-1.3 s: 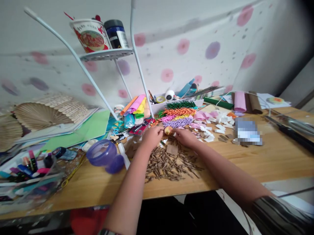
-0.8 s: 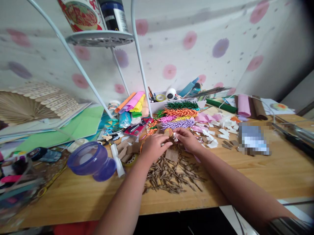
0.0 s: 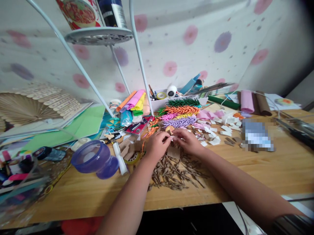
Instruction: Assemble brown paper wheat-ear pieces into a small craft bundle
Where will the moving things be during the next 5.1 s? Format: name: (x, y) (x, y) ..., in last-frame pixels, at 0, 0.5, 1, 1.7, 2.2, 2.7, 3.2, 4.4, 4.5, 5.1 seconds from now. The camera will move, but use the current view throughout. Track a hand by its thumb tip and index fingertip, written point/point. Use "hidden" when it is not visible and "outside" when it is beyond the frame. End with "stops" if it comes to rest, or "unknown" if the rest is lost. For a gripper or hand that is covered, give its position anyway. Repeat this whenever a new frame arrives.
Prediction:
left hand: (171, 138)/(171, 138) (170, 138)/(170, 135) (162, 134)/(165, 128) (171, 140)/(170, 133) (169, 140)/(166, 134) (169, 135)/(169, 137) (168, 135)/(169, 134) (163, 137)/(169, 134) (163, 137)/(169, 134) (167, 135)/(168, 138)
right hand: (175, 139)/(171, 134) (175, 141)/(167, 135) (174, 142)/(170, 141) (177, 134)/(178, 140) (180, 130)/(177, 131) (178, 133)/(175, 130) (179, 131)/(178, 134) (181, 131)/(178, 136) (179, 131)/(181, 139) (177, 134)/(178, 138)

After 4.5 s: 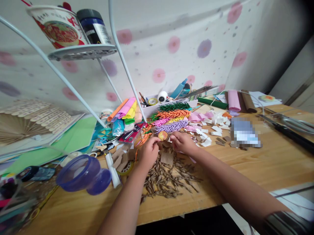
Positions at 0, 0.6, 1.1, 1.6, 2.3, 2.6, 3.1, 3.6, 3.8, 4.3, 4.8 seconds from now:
left hand: (155, 144)/(161, 140) (158, 142)/(160, 144) (159, 141)/(153, 148) (157, 143)/(153, 142) (155, 140)/(154, 143) (157, 139)/(160, 142) (158, 140)/(159, 148) (160, 144)/(157, 140) (160, 144)/(158, 141) (161, 146)/(162, 146) (162, 146)/(163, 144)
right hand: (170, 137)/(173, 144) (168, 140)/(170, 143) (169, 143)/(167, 144) (169, 140)/(168, 140) (169, 139)/(168, 138) (170, 138)/(166, 137) (166, 143)/(170, 144) (169, 138)/(170, 141) (168, 146)/(162, 144) (166, 148)/(167, 146) (167, 142)/(173, 147)

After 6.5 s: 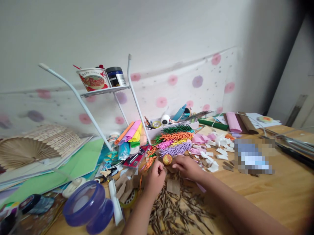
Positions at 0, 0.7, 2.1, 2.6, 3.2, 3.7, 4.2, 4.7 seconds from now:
small white tissue wad: hidden hidden hidden hidden (172, 168) (177, 219) hidden hidden
left hand: (162, 170)/(162, 171) (162, 170)/(164, 168) (167, 170)/(168, 169) (169, 169)/(170, 168) (168, 166)/(172, 167) (166, 164)/(168, 163) (162, 162)/(164, 161) (162, 163)/(164, 162)
right hand: (173, 166)/(174, 168) (178, 162)/(174, 164) (176, 161)/(173, 158) (175, 166)/(176, 169) (172, 169)/(171, 166) (177, 168)/(171, 171) outside (175, 183)/(175, 180)

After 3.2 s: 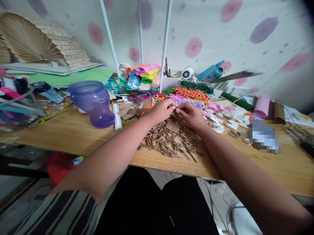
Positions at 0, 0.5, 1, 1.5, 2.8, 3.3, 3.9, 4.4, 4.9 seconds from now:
small white tissue wad: (177, 110) (165, 145) hidden hidden hidden hidden hidden hidden hidden
left hand: (174, 107)/(177, 109) (173, 104)/(175, 104) (169, 102)/(171, 103) (169, 103)/(171, 103) (164, 104)/(170, 99) (167, 105)/(169, 106) (170, 106)/(172, 106) (171, 107)/(174, 107) (172, 107)/(172, 110)
right hand: (176, 112)/(176, 110) (182, 112)/(176, 113) (158, 162)/(153, 153) (175, 122)/(175, 122) unknown

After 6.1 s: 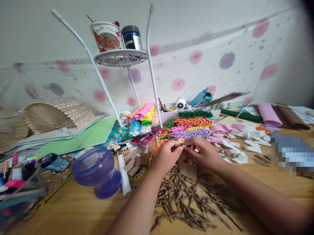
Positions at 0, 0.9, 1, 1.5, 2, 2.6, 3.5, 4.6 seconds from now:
left hand: (182, 147)/(183, 149) (182, 148)/(182, 151) (182, 148)/(183, 152) (182, 149)/(181, 153) (184, 152)/(186, 151) (187, 150)/(189, 150) (184, 148)/(184, 139) (185, 149)/(185, 154)
right hand: (187, 149)/(184, 147) (186, 149)/(182, 149) (186, 148)/(183, 149) (186, 147)/(185, 147) (186, 152)/(188, 147) (184, 160)/(181, 147) (187, 146)/(186, 148) (185, 146)/(187, 146)

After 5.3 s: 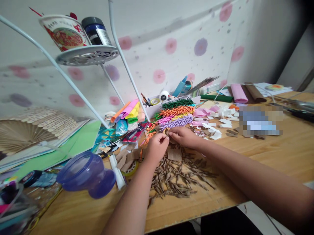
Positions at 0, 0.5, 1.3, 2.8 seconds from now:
right hand: (170, 135)/(172, 140) (169, 136)/(171, 140) (168, 133)/(168, 137) (171, 135)/(170, 132)

